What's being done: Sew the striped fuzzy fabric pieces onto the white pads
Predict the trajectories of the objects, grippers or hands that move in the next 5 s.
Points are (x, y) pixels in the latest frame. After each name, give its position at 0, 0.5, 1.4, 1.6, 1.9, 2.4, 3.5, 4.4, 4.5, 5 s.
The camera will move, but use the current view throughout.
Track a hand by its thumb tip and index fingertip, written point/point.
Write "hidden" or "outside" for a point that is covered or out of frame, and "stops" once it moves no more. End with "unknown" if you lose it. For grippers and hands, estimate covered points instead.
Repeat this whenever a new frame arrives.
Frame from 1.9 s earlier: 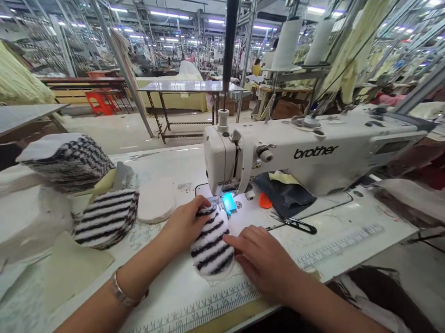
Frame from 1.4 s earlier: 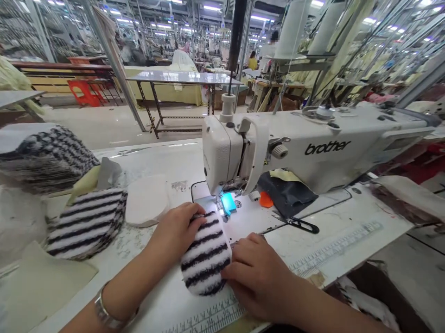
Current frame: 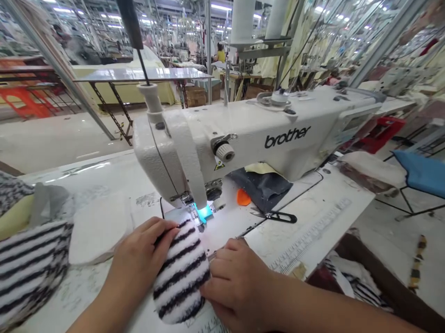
striped fuzzy piece with white backing: (181, 273) (184, 274) (188, 255) (188, 257) (190, 257) (188, 253) (179, 222) (186, 229) (183, 229) (175, 240)
left hand: (176, 229)/(176, 230) (188, 241)/(196, 230) (192, 223)/(195, 222) (192, 222)/(194, 219) (192, 242)/(200, 241) (197, 249)/(206, 239) (189, 224)/(192, 226) (185, 221)/(185, 224) (180, 219)/(179, 229) (162, 247)/(162, 253)
right hand: (214, 296)/(217, 297) (210, 293)/(211, 296) (214, 267)/(215, 273) (213, 268)/(211, 271) (217, 271)/(215, 273) (219, 273)/(214, 274) (205, 235)/(201, 231) (207, 235)/(207, 234) (207, 236)/(206, 235) (203, 241)/(203, 238)

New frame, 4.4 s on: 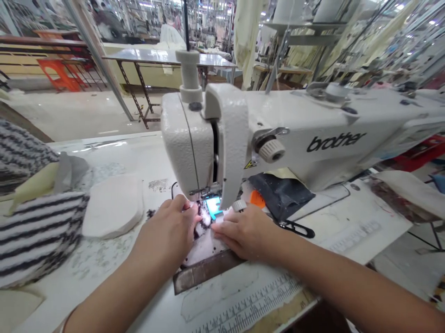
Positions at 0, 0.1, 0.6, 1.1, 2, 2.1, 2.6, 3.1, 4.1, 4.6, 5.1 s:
striped fuzzy piece with white backing: (195, 222) (192, 223) (182, 232) (188, 226) (187, 238) (188, 239) (195, 236) (199, 232) (189, 224) (185, 223) (192, 231)
left hand: (195, 214)/(194, 217) (190, 211)/(187, 221) (169, 236)/(168, 241) (174, 223)/(190, 219) (196, 227)/(202, 228) (196, 226)/(203, 226) (195, 223)/(203, 223) (203, 222)/(208, 219) (193, 249)/(192, 260) (191, 251)/(199, 250) (199, 236)/(205, 235)
right hand: (216, 233)/(216, 232) (217, 235)/(215, 233) (211, 238)/(210, 235) (212, 240)/(216, 241) (218, 231)/(217, 233) (218, 235)/(212, 233) (209, 248)/(204, 242) (208, 256)/(211, 255) (204, 257)/(214, 260) (198, 271)/(200, 243) (204, 257)/(214, 262)

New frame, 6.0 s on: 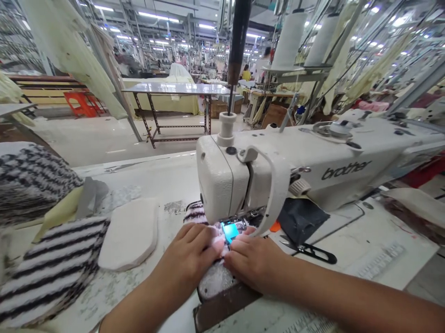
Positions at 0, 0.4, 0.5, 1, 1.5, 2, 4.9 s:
striped fuzzy piece with white backing: (202, 223) (201, 221) (200, 219) (194, 209) (194, 209) (198, 243) outside
left hand: (221, 253)/(226, 247) (220, 250)/(227, 251) (220, 247)/(228, 249) (211, 221)/(205, 236) (212, 225)/(208, 233) (203, 253)/(207, 262) unknown
right hand: (229, 259)/(234, 265) (230, 259)/(232, 262) (231, 257)/(230, 258) (225, 249)/(225, 249) (225, 251)/(222, 248) (234, 271)/(221, 253) (270, 317)/(222, 296)

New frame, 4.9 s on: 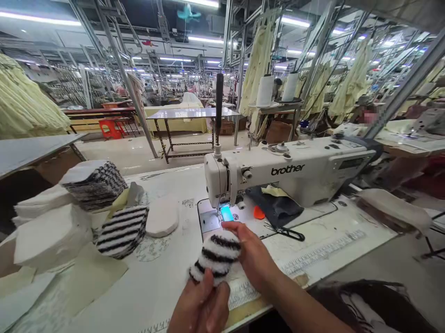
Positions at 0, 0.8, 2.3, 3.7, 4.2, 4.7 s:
striped fuzzy piece with white backing: (216, 257) (211, 277) hidden hidden hidden hidden
striped fuzzy fabric piece: (123, 229) (123, 229) (123, 229) (123, 229) (122, 228) (222, 264)
white rounded pad: (162, 216) (162, 216) (166, 213) (219, 263) (219, 263) (248, 282)
left hand: (214, 269)/(233, 271) (209, 246)/(207, 243) (161, 222)/(164, 227) (171, 223)/(176, 224) (121, 207)/(123, 210) (209, 230)/(209, 234)
right hand: (235, 228)/(217, 233) (237, 280)/(229, 245) unknown

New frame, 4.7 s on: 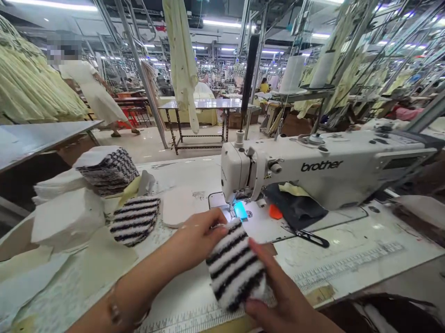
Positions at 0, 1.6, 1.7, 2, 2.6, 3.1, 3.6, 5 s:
striped fuzzy fabric piece: (235, 265) (223, 257) (223, 258) (224, 258) (224, 258) (226, 258) (225, 256) (228, 245)
left hand: (224, 229)/(224, 232) (219, 226)/(223, 224) (219, 226)/(223, 225) (221, 221)/(222, 224) (221, 221)/(222, 225) (222, 221)/(222, 225) (222, 221)/(222, 225) (233, 225)/(237, 220)
right hand: (246, 301)/(248, 242) (244, 273)/(240, 277) (244, 273)/(240, 277) (248, 270)/(244, 277) (250, 273)/(245, 279) (253, 274)/(247, 279) (255, 272)/(248, 275) (248, 255)/(246, 261)

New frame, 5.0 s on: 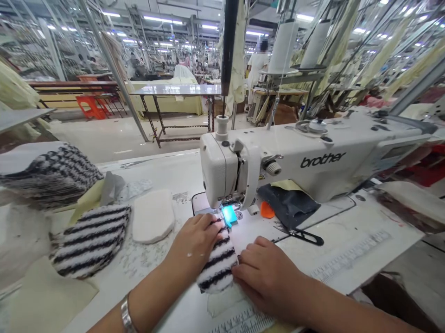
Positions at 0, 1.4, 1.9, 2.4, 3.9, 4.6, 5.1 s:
striped fuzzy fabric piece: (216, 256) (206, 214) (204, 213) (204, 215) (204, 233) (213, 233) (211, 236)
left hand: (221, 233)/(226, 226) (223, 230)/(227, 230) (217, 229)/(221, 234) (217, 222)/(218, 225) (195, 233)/(204, 227) (214, 229)/(223, 228) (217, 226)/(225, 226)
right hand: (239, 272)/(238, 278) (231, 243)/(232, 244) (230, 238)/(232, 241) (231, 234)/(228, 233) (229, 238)/(228, 237) (230, 242)/(233, 245) (231, 244)/(231, 245)

